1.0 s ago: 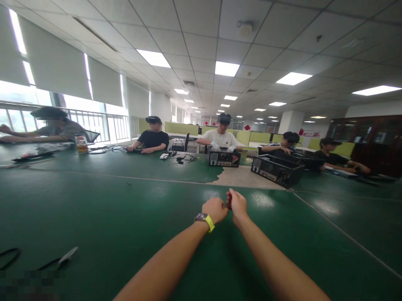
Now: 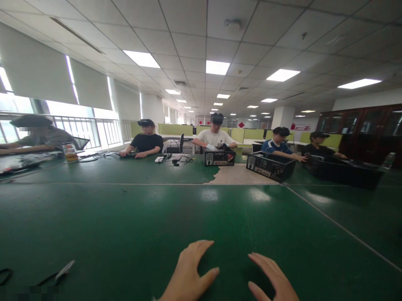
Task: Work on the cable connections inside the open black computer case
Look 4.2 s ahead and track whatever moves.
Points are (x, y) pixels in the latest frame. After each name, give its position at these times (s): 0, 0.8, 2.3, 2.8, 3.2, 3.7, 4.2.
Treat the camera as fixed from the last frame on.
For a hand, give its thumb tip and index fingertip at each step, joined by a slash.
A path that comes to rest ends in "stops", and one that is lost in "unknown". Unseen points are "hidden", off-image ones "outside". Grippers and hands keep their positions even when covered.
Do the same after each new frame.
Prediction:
black computer case with silver rear panel: (344, 174) (344, 174) (344, 174) (339, 233) (252, 180) (217, 155) (217, 155)
left hand: (215, 272)/(212, 243) (213, 266)/(208, 233) (212, 266)/(208, 233) outside (249, 202)/(252, 198) (226, 204)/(225, 197) (222, 283)/(214, 290)
right hand: (249, 283)/(246, 254) (244, 268)/(246, 234) (242, 274)/(245, 241) unknown

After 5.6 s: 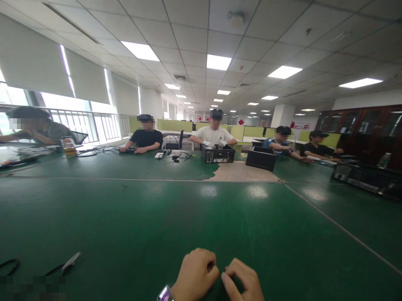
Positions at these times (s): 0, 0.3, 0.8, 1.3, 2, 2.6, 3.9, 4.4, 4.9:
left hand: (213, 267)/(213, 276) (216, 262)/(215, 275) (217, 258)/(213, 271) (218, 260)/(211, 272) (220, 263)/(218, 252) (217, 258)/(210, 227) (219, 238)/(199, 208) (259, 260)/(240, 220) (246, 249)/(237, 217)
right hand: (225, 275)/(228, 286) (223, 273)/(223, 280) (223, 273)/(223, 278) (224, 273)/(224, 278) (231, 264)/(231, 242) (236, 259)/(242, 232) (274, 226)/(261, 219) (247, 240)/(234, 219) (245, 232)/(238, 218)

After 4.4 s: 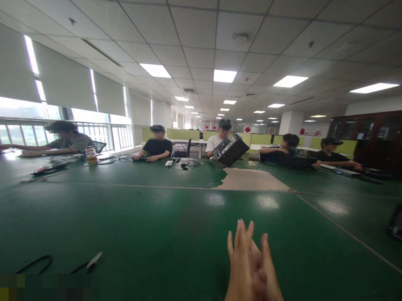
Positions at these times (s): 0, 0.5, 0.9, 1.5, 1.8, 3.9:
open black computer case with blue motherboard: (396, 224) (396, 224) (396, 224) (373, 253) (367, 261) (225, 296)
left hand: (270, 268)/(250, 229) (257, 257)/(246, 225) (222, 228)/(210, 213) (216, 222)/(207, 211) (215, 219)/(208, 208) outside
right hand: (258, 249)/(243, 228) (255, 241)/(247, 228) unknown

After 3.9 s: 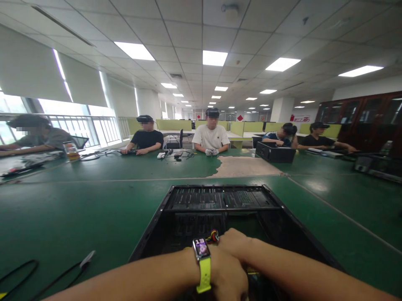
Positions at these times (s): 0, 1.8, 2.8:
multicolored power cable bundle: (214, 237) (213, 273) (214, 275)
left hand: outside/(229, 296) (207, 289)/(205, 266) (200, 296)/(208, 268)

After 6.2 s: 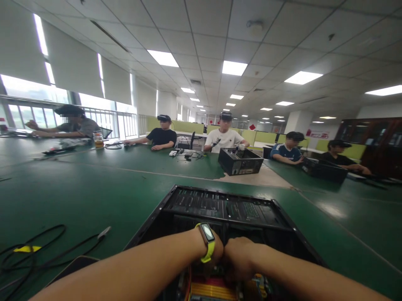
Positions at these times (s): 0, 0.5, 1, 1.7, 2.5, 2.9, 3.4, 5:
right hand: (229, 283)/(231, 268) (234, 289)/(229, 268) (230, 288)/(230, 269) (241, 288)/(239, 276) (242, 286)/(236, 268) (241, 287)/(234, 267) (235, 286)/(232, 268) (238, 293)/(233, 270)

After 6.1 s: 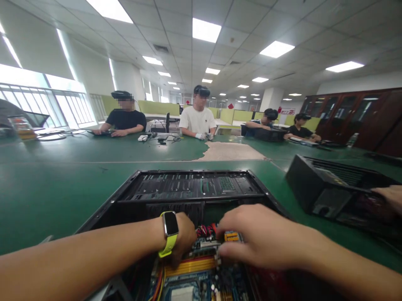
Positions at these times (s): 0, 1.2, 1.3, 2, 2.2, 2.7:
right hand: (232, 249)/(233, 239) (198, 265)/(205, 247) (199, 259)/(204, 243) (212, 260)/(209, 251) (210, 261)/(208, 249) (211, 263)/(206, 242)

